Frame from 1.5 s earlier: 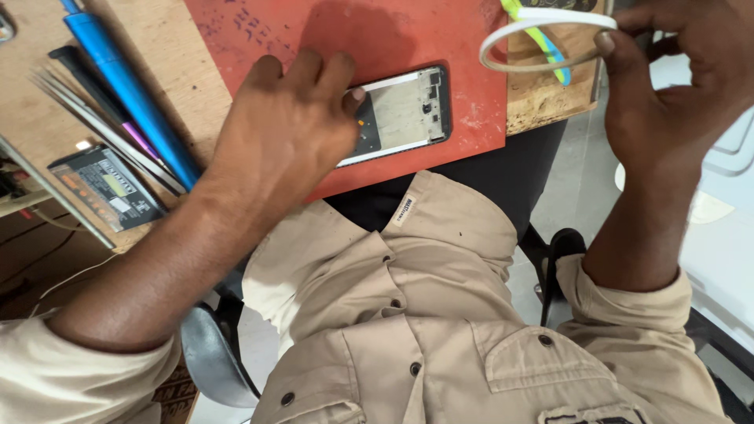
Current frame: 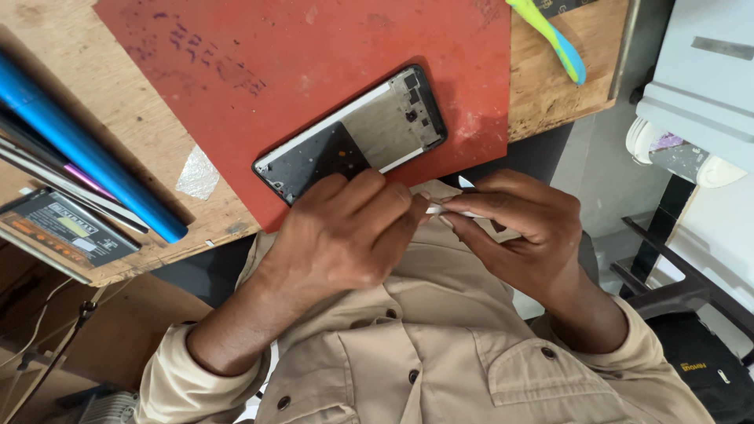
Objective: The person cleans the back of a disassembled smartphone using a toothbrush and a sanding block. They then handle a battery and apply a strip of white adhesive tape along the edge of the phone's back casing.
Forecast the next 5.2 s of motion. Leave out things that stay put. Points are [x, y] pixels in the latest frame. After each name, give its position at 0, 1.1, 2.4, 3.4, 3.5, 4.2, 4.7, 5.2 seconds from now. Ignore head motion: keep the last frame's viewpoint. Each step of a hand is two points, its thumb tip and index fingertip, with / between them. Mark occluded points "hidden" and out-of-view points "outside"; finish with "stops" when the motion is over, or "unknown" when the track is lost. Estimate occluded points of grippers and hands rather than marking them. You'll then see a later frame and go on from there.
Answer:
disassembled smartphone casing: [350, 138] [364, 145] [368, 145] [368, 145] [368, 145] [367, 143] stops
thin roll of white adhesive tape: [469, 217] [453, 183] [455, 182] [456, 183] [457, 183] [463, 191] stops
left hand: [415, 211]/[401, 211] [372, 151]/[395, 97] [393, 147]/[395, 96] [372, 141]/[408, 93] [368, 146]/[404, 93] [373, 142]/[403, 95] [379, 141]/[409, 96] [373, 134]/[408, 95]
right hand: [446, 213]/[448, 195] [442, 139]/[453, 133] [445, 140]/[452, 133] [445, 140]/[454, 136] [446, 142]/[453, 135] [439, 159]/[442, 135] [440, 156]/[441, 133] [439, 153]/[439, 134]

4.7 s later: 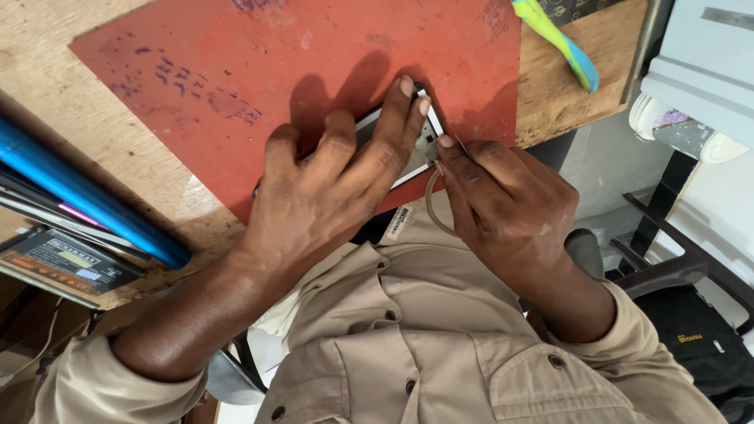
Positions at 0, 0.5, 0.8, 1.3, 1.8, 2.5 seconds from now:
disassembled smartphone casing: [357, 150] [356, 151] [353, 154] [399, 168] stops
thin roll of white adhesive tape: [467, 199] [465, 200] [463, 201] [491, 185] [526, 160] [551, 151]
left hand: [374, 149]/[407, 101] [368, 141]/[406, 99] [373, 146]/[395, 91] [429, 187]/[373, 102] [427, 185]/[394, 103] [422, 185]/[396, 106]
right hand: [440, 163]/[442, 141] [439, 160]/[440, 141] [436, 161]/[438, 139] [469, 153]/[482, 113] [518, 136]/[543, 99] [513, 139]/[539, 132]

